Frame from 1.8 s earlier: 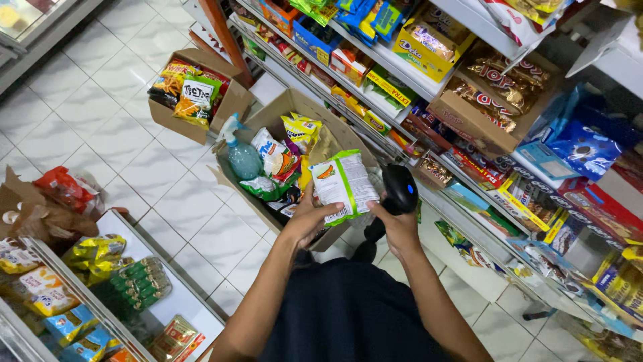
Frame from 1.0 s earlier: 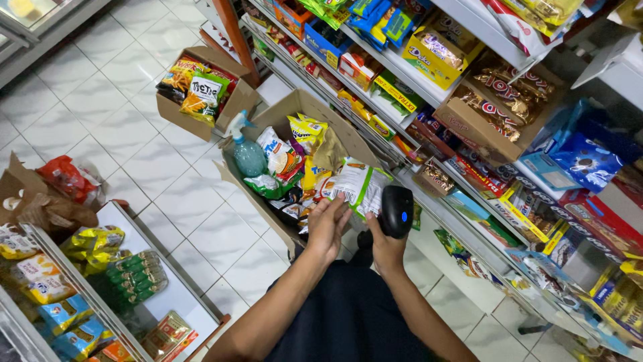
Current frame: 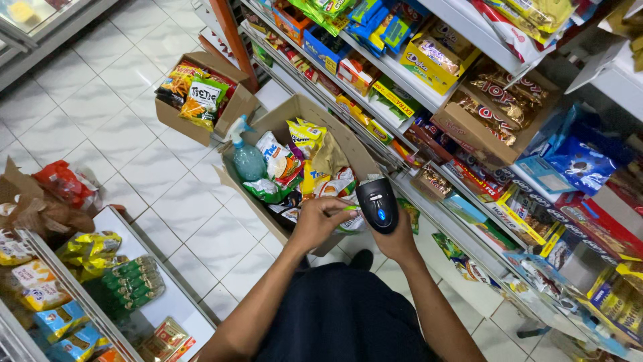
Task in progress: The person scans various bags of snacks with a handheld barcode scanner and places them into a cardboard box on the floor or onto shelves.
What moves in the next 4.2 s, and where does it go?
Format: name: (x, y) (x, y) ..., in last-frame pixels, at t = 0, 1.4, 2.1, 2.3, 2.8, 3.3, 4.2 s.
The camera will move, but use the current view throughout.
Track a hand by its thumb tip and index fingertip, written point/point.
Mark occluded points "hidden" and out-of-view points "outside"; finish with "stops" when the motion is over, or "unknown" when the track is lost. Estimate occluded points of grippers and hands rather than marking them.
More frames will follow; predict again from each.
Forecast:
black handheld barcode scanner: (378, 204) (436, 195) outside outside hidden hidden outside
green TicTac snack bag: (348, 208) (389, 186) (600, 74) outside hidden hidden outside
left hand: (354, 213)/(354, 208) (403, 253)/(395, 243) (542, 120)/(546, 97) outside unknown
right hand: (362, 216)/(370, 201) (404, 209)/(415, 192) (589, 169)/(629, 150) outside unknown

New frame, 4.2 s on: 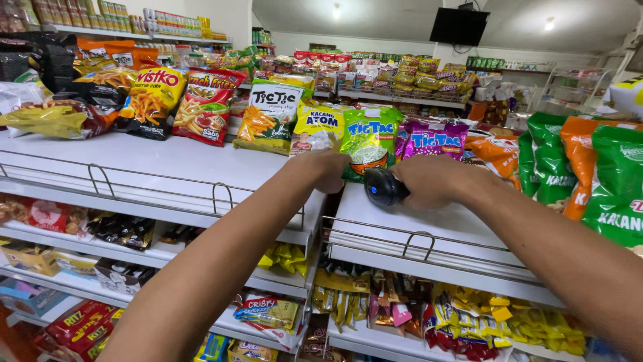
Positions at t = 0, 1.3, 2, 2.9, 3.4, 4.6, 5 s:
black handheld barcode scanner: (384, 187) outside outside outside outside outside outside
left hand: (335, 181)/(341, 166) outside outside outside outside outside outside
right hand: (404, 206)/(397, 195) outside outside outside outside outside outside

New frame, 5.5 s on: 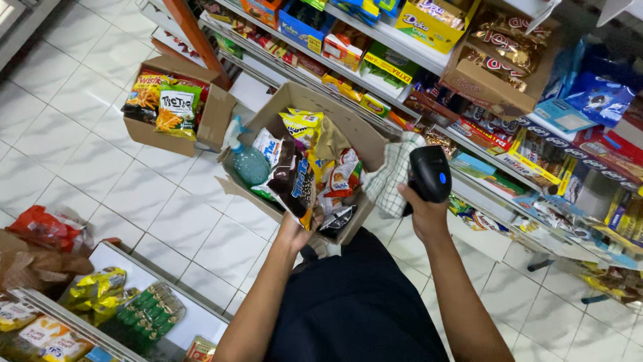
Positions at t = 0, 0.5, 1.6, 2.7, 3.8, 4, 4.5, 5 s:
black handheld barcode scanner: (430, 173) (408, 183) (399, 188) (397, 184) (339, 175) (334, 179) (338, 223) (394, 194)
brown TicTac snack bag: (293, 184) (307, 184) (338, 182) (355, 171) (315, 205) (314, 210) (313, 200) (340, 168)
white checkered cloth: (390, 176) (379, 201) (379, 191) (370, 197) (388, 198) stops
left hand: (309, 198)/(313, 196) (315, 200)/(323, 199) (341, 195)/(348, 191) (328, 175)/(339, 179) (312, 197)/(314, 196) (306, 188)/(309, 178) (298, 180)/(310, 180) (326, 196)/(331, 178)
right hand: (399, 190)/(412, 173) (387, 193)/(397, 181) (381, 197)/(389, 191) (383, 193)/(393, 184) (322, 189)/(331, 170) (321, 194)/(331, 172) (353, 241)/(344, 218) (377, 211)/(375, 193)

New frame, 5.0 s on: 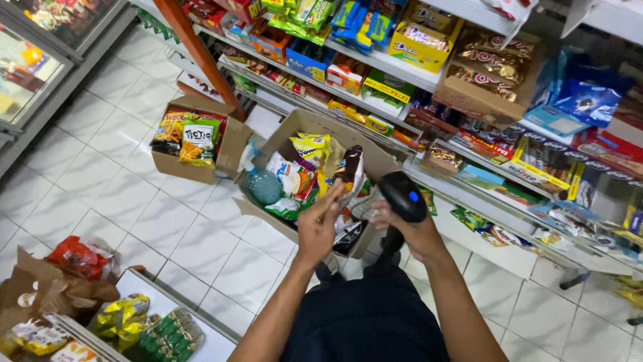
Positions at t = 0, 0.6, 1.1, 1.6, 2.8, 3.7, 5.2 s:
black handheld barcode scanner: (403, 197) (513, 179) outside outside hidden outside (454, 153)
brown TicTac snack bag: (349, 176) (448, 187) (563, 172) (626, 175) hidden outside hidden
left hand: (337, 203)/(341, 186) (433, 215)/(440, 192) (549, 189)/(554, 149) (619, 186)/(629, 141) unknown
right hand: (387, 214)/(385, 198) (471, 190)/(491, 170) (627, 160)/outside outside unknown

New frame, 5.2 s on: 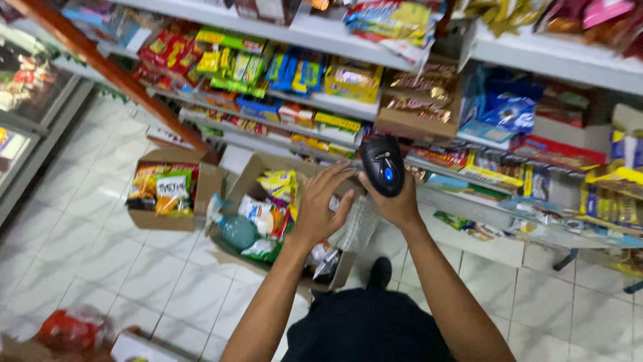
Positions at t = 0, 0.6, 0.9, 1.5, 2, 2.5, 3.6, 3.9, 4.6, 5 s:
black handheld barcode scanner: (383, 165) (360, 219) (376, 219) (386, 227) (380, 211) (357, 206) (385, 201) (380, 203) (328, 240) (401, 190)
red-orange TicTac snack bag: hidden (323, 211) (323, 211) (320, 210) (297, 222) (295, 229) (322, 214) (320, 207) (314, 220) (297, 224)
white checkered cloth: (358, 223) (338, 220) (346, 226) (347, 231) (344, 220) (335, 214) (341, 247) (346, 235) (343, 218) (356, 212)
left hand: (350, 195)/(350, 172) (329, 246)/(328, 240) (327, 229)/(318, 220) (322, 216)/(316, 211) (301, 237)/(294, 212) (299, 251)/(295, 205) (306, 220)/(298, 201) (342, 244)/(312, 205) (314, 232)/(314, 221) (282, 227)/(302, 224)
right hand: (361, 177)/(368, 173) (347, 230)/(358, 223) (361, 234)/(366, 230) (370, 242)/(376, 228) (361, 231)/(366, 210) (341, 221)/(345, 214) (370, 220)/(362, 201) (363, 222)/(358, 203) (328, 253)/(329, 231) (378, 204)/(385, 192)

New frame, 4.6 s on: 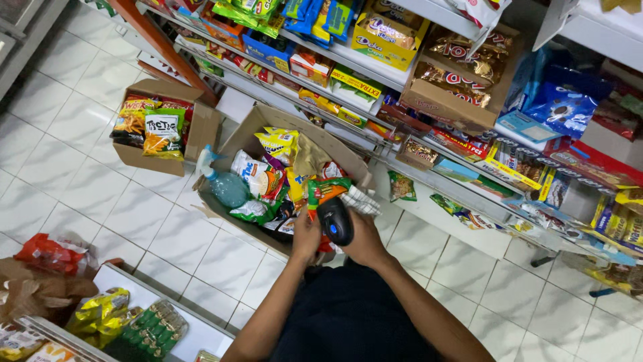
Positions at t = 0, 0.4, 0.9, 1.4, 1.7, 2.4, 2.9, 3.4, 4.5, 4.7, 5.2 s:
black handheld barcode scanner: (336, 221) (423, 180) (415, 187) (378, 202) (394, 194) (450, 215) (446, 208) (448, 200) (384, 238) (408, 219) (480, 203)
red-orange TicTac snack bag: (328, 199) (308, 200) (337, 191) (313, 197) (359, 210) (397, 216) (393, 205) (397, 193) (357, 172) (364, 173) (454, 180)
white checkered cloth: (361, 202) (376, 197) (381, 191) (358, 198) (367, 181) hidden hidden hidden hidden hidden hidden
left hand: (321, 210)/(322, 198) (287, 199)/(308, 199) (318, 186)/(335, 187) (302, 198)/(309, 205) (335, 219)/(353, 203) (371, 240)/(370, 199) (379, 243)/(381, 197) (385, 240)/(385, 187) (361, 219)/(354, 171) (363, 224)/(364, 179) (421, 236)/(420, 186)
right hand: (334, 235)/(338, 212) (396, 191)/(405, 179) (391, 202)/(401, 188) (363, 212)/(364, 210) (400, 195)/(382, 199) (415, 231)/(428, 216) (411, 226)/(426, 199) (410, 214)/(423, 191) (370, 258)/(375, 261) (382, 232)/(386, 221) (440, 214)/(457, 186)

